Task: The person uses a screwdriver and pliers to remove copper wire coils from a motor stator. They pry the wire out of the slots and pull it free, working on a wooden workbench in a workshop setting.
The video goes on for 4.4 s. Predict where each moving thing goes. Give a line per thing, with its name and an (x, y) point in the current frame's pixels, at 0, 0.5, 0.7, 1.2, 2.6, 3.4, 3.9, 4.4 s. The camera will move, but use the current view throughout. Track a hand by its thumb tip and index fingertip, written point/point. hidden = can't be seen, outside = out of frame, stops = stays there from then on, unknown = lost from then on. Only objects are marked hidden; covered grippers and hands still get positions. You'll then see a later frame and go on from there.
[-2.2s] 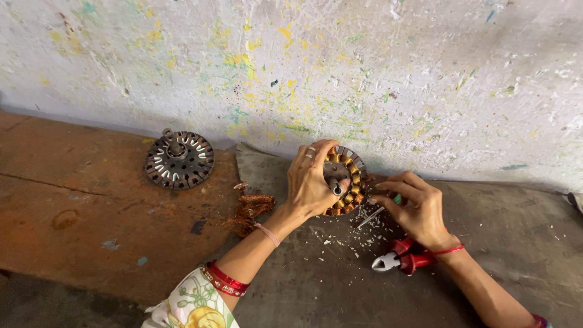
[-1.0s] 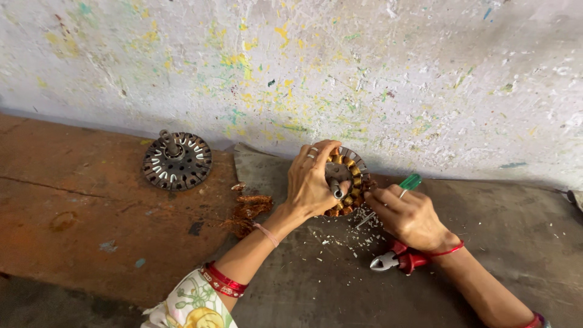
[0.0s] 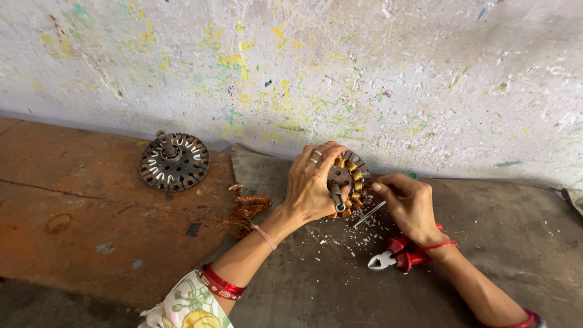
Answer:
red-handled pliers: (399, 258) (399, 258) (399, 258) (387, 237) (393, 188) (400, 196) (399, 202) (400, 213)
left hand: (344, 186)/(343, 147) (342, 180)/(331, 144) (339, 180)/(323, 144) (337, 175)/(319, 143) (339, 180)/(328, 144) (343, 181)/(340, 147) (344, 186)/(346, 152) (349, 194)/(351, 162)
right hand: (376, 187)/(376, 183) (428, 269)/(402, 229) (434, 268)/(405, 231) (412, 250)/(388, 226) (411, 199)/(402, 179) (416, 202)/(407, 190) (421, 214)/(411, 192) (419, 220)/(407, 201)

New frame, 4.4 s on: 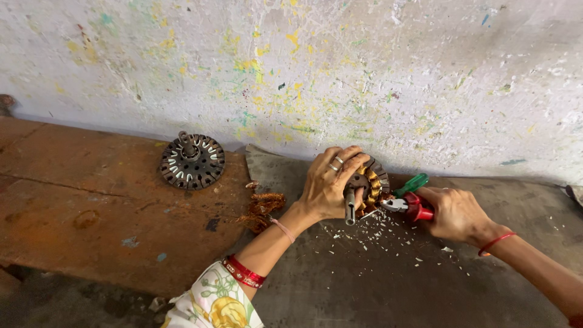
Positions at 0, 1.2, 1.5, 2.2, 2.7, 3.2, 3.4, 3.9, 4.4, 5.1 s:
red-handled pliers: (412, 208) (424, 237) stops
left hand: (363, 188)/(365, 158) (354, 180)/(354, 146) (355, 179)/(356, 147) (356, 183)/(359, 149) (358, 185)/(365, 153) (357, 188)/(366, 154) (357, 185)/(361, 151) stops
right hand: (430, 214)/(418, 196) (397, 200)/(376, 186) (397, 197)/(378, 183) (379, 196)/(389, 160) (379, 192)/(384, 159) (394, 202)/(389, 158) (402, 202)/(392, 164) (397, 199)/(385, 185) (389, 187)/(391, 160) (382, 184)/(385, 167)

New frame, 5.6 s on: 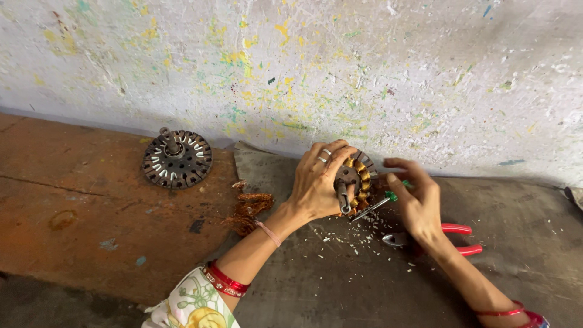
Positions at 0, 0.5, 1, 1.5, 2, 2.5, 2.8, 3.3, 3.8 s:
right hand: (391, 178)/(388, 164) (367, 200)/(371, 182) (372, 200)/(372, 193) (395, 196)/(384, 187) (369, 199)/(371, 191) (392, 180)/(393, 170) (369, 195)/(368, 183) stops

